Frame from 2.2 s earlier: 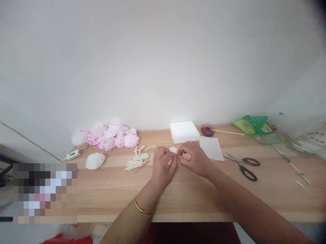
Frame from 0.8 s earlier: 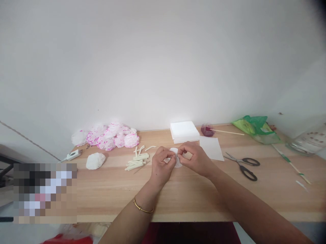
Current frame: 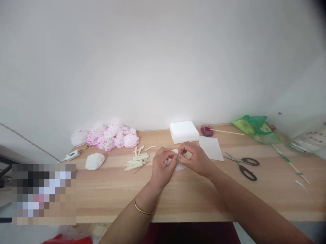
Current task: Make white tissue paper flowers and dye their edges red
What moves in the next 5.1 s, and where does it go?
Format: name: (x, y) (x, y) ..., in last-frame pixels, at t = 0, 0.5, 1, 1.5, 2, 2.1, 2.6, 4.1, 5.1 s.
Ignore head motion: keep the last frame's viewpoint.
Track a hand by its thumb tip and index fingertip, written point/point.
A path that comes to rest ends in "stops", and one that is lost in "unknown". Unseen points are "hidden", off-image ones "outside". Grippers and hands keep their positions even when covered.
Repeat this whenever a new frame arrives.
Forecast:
white tissue paper flower: (177, 159) (178, 161) (177, 160) (178, 162) (177, 163) (177, 161) (176, 158) (177, 149) (175, 161)
left hand: (175, 156)/(178, 159) (174, 157)/(177, 159) (173, 156)/(177, 158) (175, 156)/(177, 160) (174, 157)/(175, 160) (174, 157)/(175, 160) (170, 155)/(171, 156) (171, 152)/(172, 153) (166, 163)/(168, 166)
right hand: (180, 156)/(183, 157) (181, 157)/(182, 158) (180, 156)/(180, 156) (182, 155)/(182, 158) (179, 157)/(180, 159) (179, 156)/(181, 158) (182, 154)/(183, 156) (179, 155)/(178, 148) (176, 163)/(179, 158)

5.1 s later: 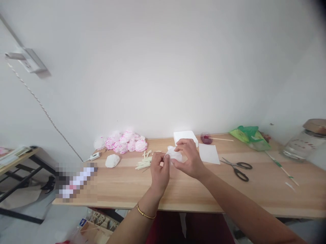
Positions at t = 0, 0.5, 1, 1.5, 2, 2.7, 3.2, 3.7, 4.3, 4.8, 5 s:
white tissue paper flower: (174, 155) (169, 149) (167, 142) (171, 146) (172, 146) (172, 146) (171, 148) (173, 150) (171, 149) (168, 149) (168, 148)
left hand: (168, 156)/(169, 159) (166, 151)/(167, 153) (167, 140)/(167, 137) (170, 144)/(171, 142) (169, 145)/(172, 142) (169, 145)/(170, 141) (171, 149)/(169, 141) (168, 148)/(171, 143) (170, 149)/(167, 145) stops
right hand: (174, 156)/(176, 152) (173, 148)/(174, 150) (178, 134)/(177, 138) (176, 140)/(177, 143) (177, 142)/(179, 145) (177, 142)/(179, 145) (176, 144)/(178, 147) (177, 144)/(178, 146) (173, 150)/(174, 147) (174, 150)/(174, 151) (172, 152)/(173, 151)

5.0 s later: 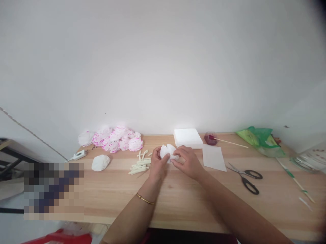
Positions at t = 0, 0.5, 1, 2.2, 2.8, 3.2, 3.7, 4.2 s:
thin wooden toothpick: hidden hidden (185, 148) (180, 151) (180, 156) (180, 153) (181, 160) (180, 163)
left hand: (170, 154)/(164, 147) (168, 152)/(168, 148) (173, 156)/(172, 151) (172, 155)/(172, 150) (170, 153)/(168, 147) (170, 152)/(171, 146) (167, 151)/(167, 144) (166, 151)/(167, 145)
right hand: (174, 159)/(175, 157) (179, 152)/(180, 154) (184, 149)/(184, 151) (180, 151)/(180, 154) (177, 156)/(176, 155) (179, 152)/(178, 153) (178, 157)/(177, 156) (177, 161)/(175, 160)

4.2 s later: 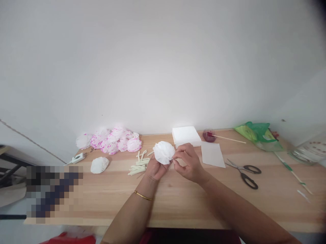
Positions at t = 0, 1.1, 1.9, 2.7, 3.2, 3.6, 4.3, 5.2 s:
white tissue paper flower: (164, 152) (167, 153) (170, 151) (161, 154) (168, 154) (166, 150) (174, 157) (172, 156)
thin wooden toothpick: (178, 161) (178, 159) (178, 159) (179, 150) (178, 157) hidden hidden (178, 153)
left hand: (165, 150)/(166, 144) (169, 154)/(168, 149) (167, 156)/(169, 152) (161, 151)/(162, 148) (170, 156)/(171, 152) (168, 154)/(168, 154) (174, 159)/(174, 162) (173, 159)/(174, 161)
right hand: (175, 160)/(173, 159) (175, 160)/(174, 157) (175, 157)/(172, 156) (182, 151)/(180, 149) (178, 156)/(175, 156) (174, 159)/(171, 160) (178, 151)/(178, 153) (178, 154)/(177, 154)

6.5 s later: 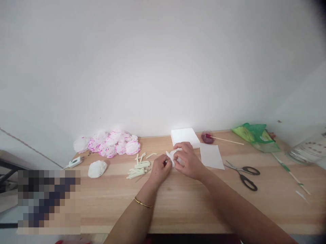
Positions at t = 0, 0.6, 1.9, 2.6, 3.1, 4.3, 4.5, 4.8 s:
white tissue paper flower: (172, 158) (160, 153) (169, 169) (167, 170) (171, 163) (167, 175) (164, 172) (169, 153)
left hand: (170, 161)/(170, 165) (161, 154)/(163, 147) (182, 175)/(174, 153) (182, 169)/(176, 168) (176, 179)/(169, 161) (185, 172)/(174, 178) (174, 163)/(172, 176) (149, 161)/(153, 143)
right hand: (176, 160)/(176, 162) (176, 154)/(174, 155) unknown

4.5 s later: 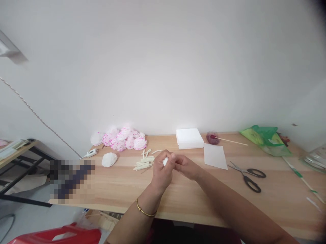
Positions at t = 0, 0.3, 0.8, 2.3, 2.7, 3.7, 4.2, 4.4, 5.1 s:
white tissue paper flower: (166, 162) (172, 148) (174, 151) (171, 148) stops
left hand: (174, 154)/(172, 166) (153, 151)/(157, 138) (180, 153)/(180, 144) (172, 153)/(175, 150) (173, 152)/(176, 149) stops
right hand: (171, 165)/(169, 167) (177, 152)/(173, 152) (176, 152)/(175, 152) (180, 152)/(179, 153) (181, 147)/(180, 145) (183, 146)/(182, 144) (179, 150)/(178, 151) (179, 152)/(178, 152) (181, 149)/(178, 148)

